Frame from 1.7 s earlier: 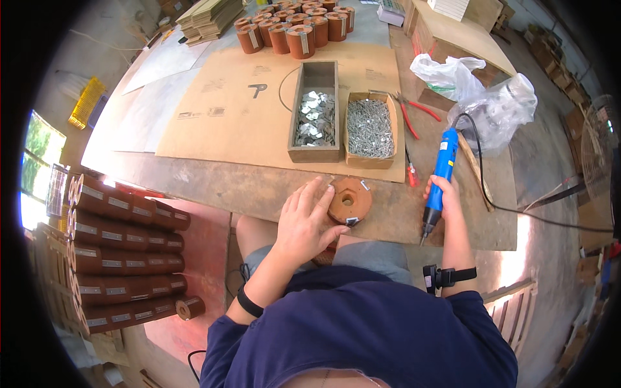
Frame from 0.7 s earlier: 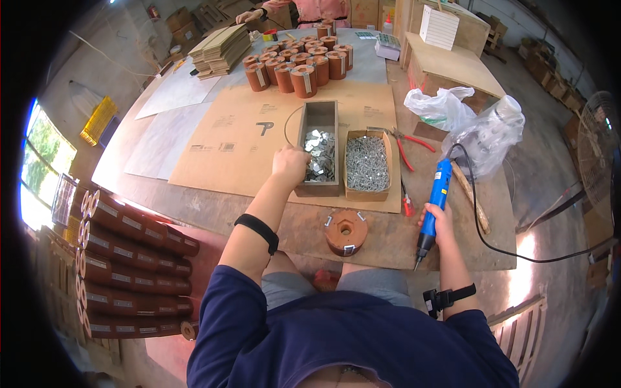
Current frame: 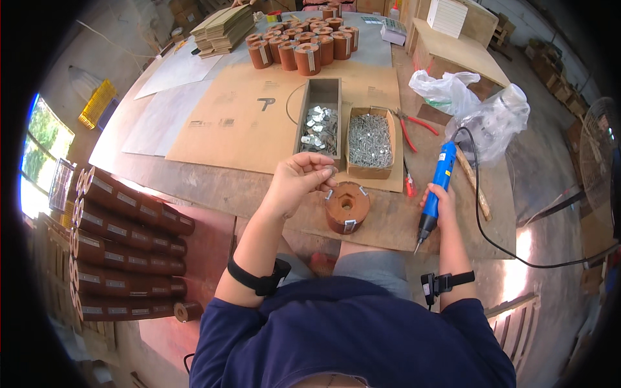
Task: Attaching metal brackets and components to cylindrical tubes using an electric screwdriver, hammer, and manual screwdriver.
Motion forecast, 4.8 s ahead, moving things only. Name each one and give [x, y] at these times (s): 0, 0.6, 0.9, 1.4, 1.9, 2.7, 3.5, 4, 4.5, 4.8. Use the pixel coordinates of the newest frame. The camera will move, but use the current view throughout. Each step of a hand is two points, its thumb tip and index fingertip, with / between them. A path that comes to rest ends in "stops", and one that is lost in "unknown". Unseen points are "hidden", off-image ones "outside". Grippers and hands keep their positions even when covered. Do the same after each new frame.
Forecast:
blue electric screwdriver: [439, 189] [438, 189] [437, 189] [438, 188] [436, 188] [434, 189] [434, 187] [435, 186] [492, 182] [492, 218]
small metal plate: [330, 171] [343, 204] [349, 219] stops
small screw: hidden hidden hidden hidden hidden hidden hidden [337, 163] [341, 227] [345, 236]
left hand: [328, 170]/[331, 162] [347, 225]/[350, 220] [350, 224]/[348, 206] [349, 224]/[347, 207] [350, 227]/[346, 201] [353, 161]/[359, 154] [370, 146]/[368, 140] [331, 161]/[330, 163] [336, 231]/[334, 222] [340, 241]/[338, 232]
right hand: [430, 184]/[431, 185] [431, 181]/[432, 182] [430, 182]/[431, 182] [431, 182]/[432, 183] [430, 182]/[431, 183] [428, 184]/[430, 185] [427, 183]/[429, 183] [426, 182]/[429, 182] [521, 173]/[503, 110] [497, 230]/[510, 143]

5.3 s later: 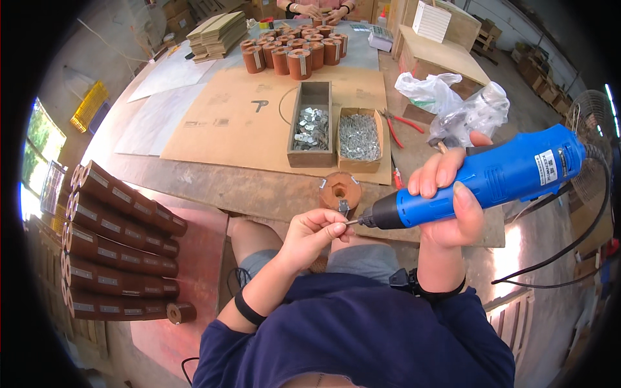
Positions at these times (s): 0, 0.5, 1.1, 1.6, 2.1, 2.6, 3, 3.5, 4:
blue electric screwdriver: [474, 181] [435, 127] [394, 118] [390, 116] [396, 121] [396, 125] [375, 115] stops
small screw: [347, 223] [344, 203] [343, 206] hidden hidden hidden hidden hidden hidden
left hand: [341, 225]/[344, 222] [342, 207]/[349, 194] [336, 216]/[345, 197] [342, 217]/[345, 196] [342, 217]/[345, 196] [343, 220]/[344, 199] [352, 217]/[340, 197] [352, 217]/[340, 201] [351, 217]/[340, 202]
right hand: [459, 191]/[478, 124] [387, 140]/[410, 98] [350, 146]/[368, 103] [346, 147]/[367, 107] [349, 152]/[370, 109] [348, 156]/[369, 111] [338, 143]/[344, 133] [333, 144]/[343, 127] [336, 149]/[343, 125]

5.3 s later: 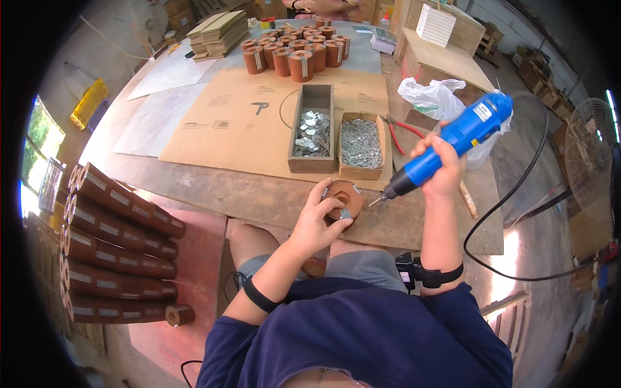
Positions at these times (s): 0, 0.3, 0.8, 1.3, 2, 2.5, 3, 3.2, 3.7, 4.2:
blue electric screwdriver: [446, 147] [452, 184] [434, 197] stops
small metal plate: [344, 213] [343, 214] hidden hidden [327, 187] stops
small metal plate: hidden hidden hidden hidden hidden hidden hidden hidden [331, 183] [339, 204]
left hand: [349, 223]/[342, 207] [347, 226]/[341, 206] [341, 222]/[340, 202] [356, 225]/[343, 202] [341, 197]/[335, 170] [306, 147]/[305, 143] [304, 146]/[305, 144] [305, 147]/[308, 143] [327, 188]/[329, 180] [336, 217]/[339, 208]
right hand: [436, 138]/[442, 123] [452, 171]/[452, 167] [430, 187]/[430, 190] stops

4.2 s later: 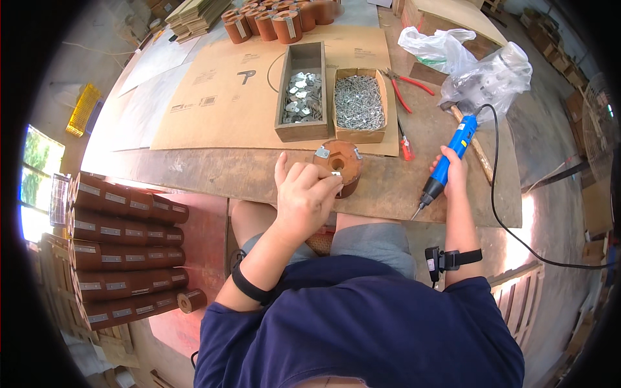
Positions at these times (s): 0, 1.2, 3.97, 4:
blue electric screwdriver: [448, 161] hidden [486, 154] [486, 155]
small metal plate: [336, 175] [344, 185] stops
left hand: [334, 189]/[336, 179] [345, 194]/[340, 178] [340, 208]/[335, 200] [341, 209]/[335, 201]

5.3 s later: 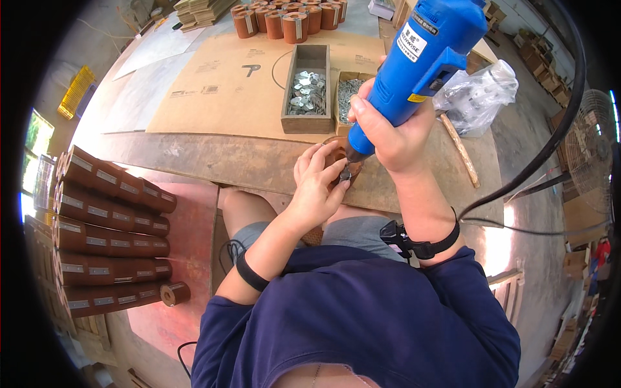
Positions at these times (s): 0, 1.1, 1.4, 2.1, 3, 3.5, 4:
blue electric screwdriver: [408, 78] [376, 68] [379, 68] [426, 94] [445, 165] stops
small metal plate: hidden [329, 152] [328, 152] [324, 149] [354, 148] stops
small metal plate: [345, 174] [346, 174] [346, 175] [334, 175] [327, 150] [321, 151] [321, 151]
left hand: [344, 186]/[345, 163] [354, 181]/[340, 161] [355, 182]/[341, 166] [341, 184]/[335, 164] [348, 181]/[338, 160] [298, 105]/[296, 99] [291, 105]/[294, 103]
right hand: [359, 103]/[381, 59] [341, 92]/[356, 67] [345, 90]/[360, 70] [410, 86]/[415, 73] [447, 151]/[445, 155] stops

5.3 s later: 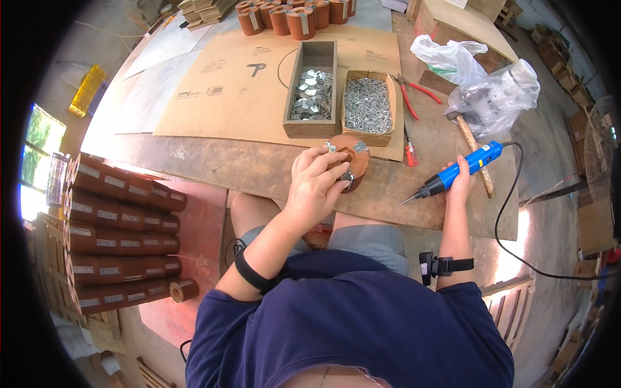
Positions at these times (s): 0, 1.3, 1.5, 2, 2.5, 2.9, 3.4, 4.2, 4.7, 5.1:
blue electric screwdriver: [458, 171] [458, 172] [458, 171] [458, 172] [458, 172] [457, 171] [471, 160] [487, 142] [478, 145] [481, 144]
left hand: [342, 184]/[345, 167] [347, 185]/[346, 167] [347, 185]/[346, 167] [347, 187]/[345, 167] [362, 127]/[364, 114] [362, 126]/[362, 120] [355, 127]/[349, 122] [342, 176]/[341, 169] [342, 182]/[338, 177] [345, 183]/[341, 178]
right hand: [460, 155]/[460, 159] [459, 157]/[460, 159] [460, 157]/[459, 160] [460, 157]/[458, 161] [459, 157]/[458, 161] [460, 157]/[458, 161] [469, 148]/[467, 150] [489, 138]/[493, 74] [459, 137]/[488, 78] [457, 140]/[488, 79]

